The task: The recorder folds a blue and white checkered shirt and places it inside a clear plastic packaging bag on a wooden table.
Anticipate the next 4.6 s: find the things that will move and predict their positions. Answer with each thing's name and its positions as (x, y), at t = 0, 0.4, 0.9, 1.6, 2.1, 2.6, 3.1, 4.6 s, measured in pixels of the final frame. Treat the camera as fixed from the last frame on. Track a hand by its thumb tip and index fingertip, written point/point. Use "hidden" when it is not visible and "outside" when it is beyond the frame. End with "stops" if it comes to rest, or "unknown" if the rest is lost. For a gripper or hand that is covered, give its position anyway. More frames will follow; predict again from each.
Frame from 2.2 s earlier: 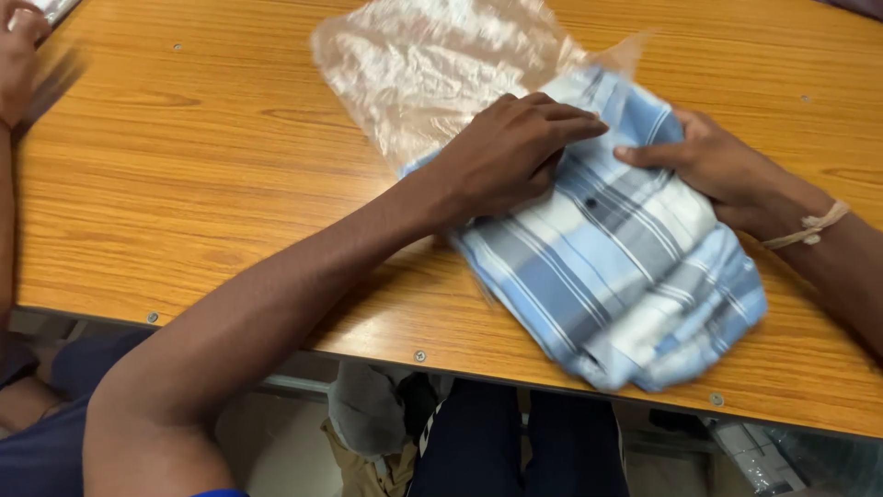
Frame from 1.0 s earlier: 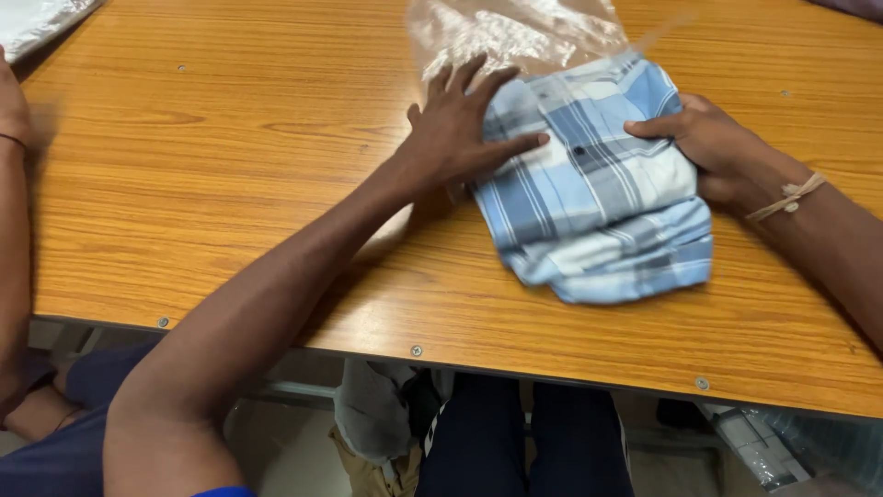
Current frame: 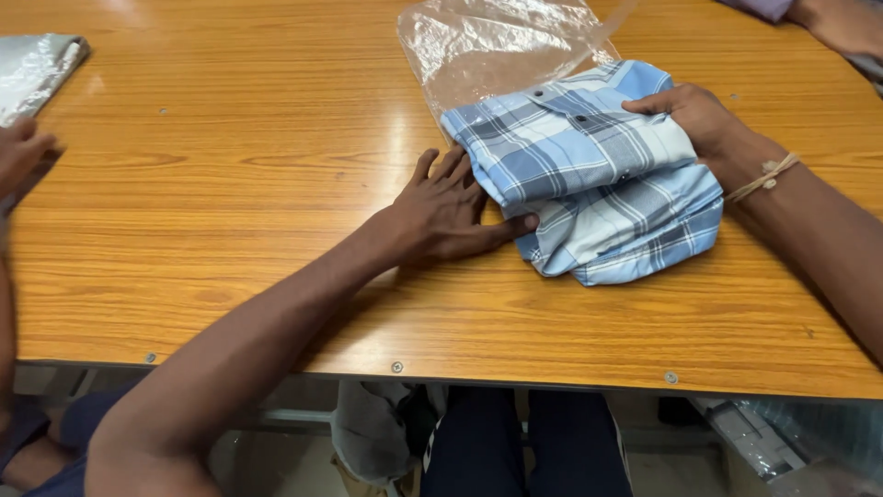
blue and white checkered shirt: (590, 173) (626, 180) (596, 181) (583, 166) (566, 148) (549, 145) (554, 133) (551, 61)
clear plastic packaging bag: (508, 62) (502, 79) (513, 72) (538, 100) (552, 114) (544, 114) (558, 126) (563, 88)
left hand: (532, 229)/(504, 162) (511, 260)/(504, 192) (552, 286)/(534, 191) (557, 330)/(553, 236) (558, 338)/(563, 238) (554, 337)/(567, 240) (554, 341)/(556, 242) (562, 352)/(609, 284)
right hand: (631, 102)/(612, 114) (645, 112)/(634, 120) (623, 116)/(610, 121) (628, 112)/(620, 107) (617, 125)/(618, 125) (586, 132)/(614, 77) (528, 220)/(523, 158) (547, 159)/(588, 159)

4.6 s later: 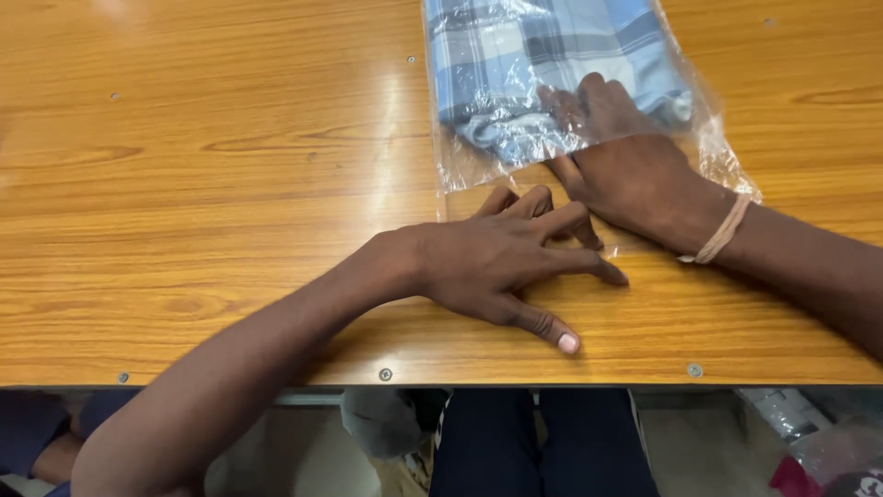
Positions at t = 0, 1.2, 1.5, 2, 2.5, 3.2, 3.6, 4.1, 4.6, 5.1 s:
blue and white checkered shirt: (552, 62) (548, 83) (535, 116) (532, 134) (539, 165) (547, 193) (554, 186) (541, 190) stops
clear plastic packaging bag: (566, 90) (559, 135) (538, 166) (516, 195) (491, 194) (506, 190) (504, 180) (493, 180) stops
left hand: (571, 354)/(615, 284) (500, 227)/(516, 172) (518, 225)/(514, 176) (493, 214)/(517, 151) (414, 118)/(416, 63) (474, 144)/(473, 94) (523, 191)/(519, 131) (507, 176)/(508, 135) (505, 181)/(507, 134) (498, 182)/(504, 138)
right hand: (550, 160)/(590, 159) (498, 227)/(506, 132) (491, 243)/(512, 129) (518, 221)/(503, 217) (531, 199)/(512, 197) (586, 136)/(599, 132) (580, 137)/(584, 107) (609, 148)/(599, 122) (615, 148)/(605, 118) (670, 100)/(659, 54)

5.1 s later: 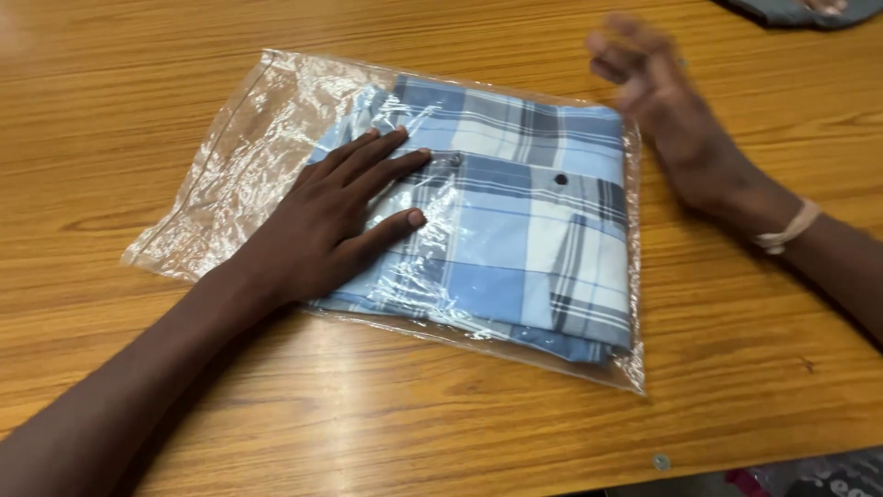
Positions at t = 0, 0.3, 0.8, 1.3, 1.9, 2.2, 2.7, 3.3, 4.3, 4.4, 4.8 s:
left hand: (419, 222)/(423, 156) (415, 218)/(421, 152) (421, 210)/(427, 145) (414, 227)/(416, 159) (413, 230)/(420, 163) (416, 234)/(423, 165) (422, 230)/(428, 164) (414, 234)/(427, 164) (420, 241)/(433, 165) stops
right hand: (630, 95)/(608, 28) (554, 176)/(542, 118) (565, 169)/(549, 113) (578, 153)/(550, 107) (587, 160)/(552, 117) (585, 167)/(552, 126) (583, 165)/(555, 123) (580, 168)/(556, 123) (591, 169)/(561, 122) stops

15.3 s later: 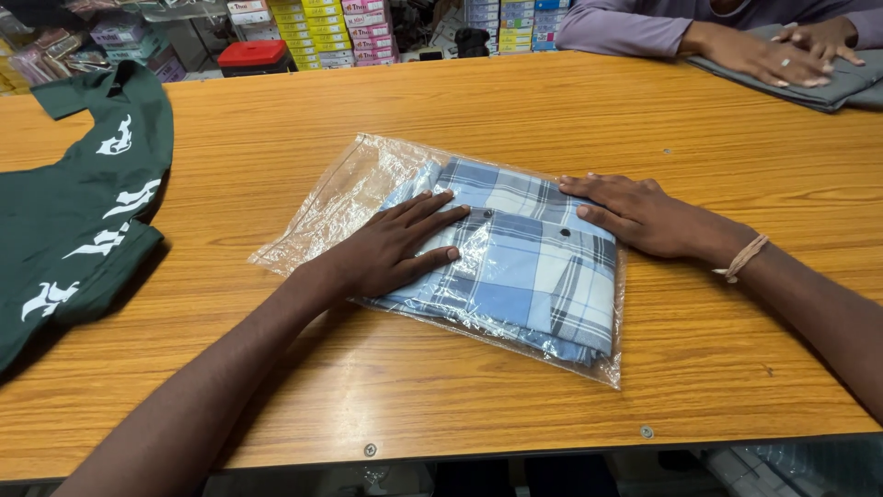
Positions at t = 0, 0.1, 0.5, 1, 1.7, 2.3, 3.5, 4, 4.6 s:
blue and white checkered shirt: (497, 257) (497, 257) (497, 257) (497, 257) (510, 279) (497, 275) stops
clear plastic packaging bag: (457, 250) (457, 250) (457, 250) (457, 250) (485, 259) (476, 256) stops
left hand: (453, 255)/(464, 207) (452, 256)/(465, 207) (453, 255)/(464, 205) (452, 255)/(464, 205) (440, 248)/(420, 224) (475, 261)/(441, 208) stops
right hand: (584, 216)/(564, 184) (583, 218)/(565, 185) (584, 218)/(563, 185) (584, 217)/(562, 182) (568, 229)/(581, 225) (535, 273)/(510, 220) (534, 276)/(508, 221) (535, 278)/(506, 222) (548, 267)/(506, 219)

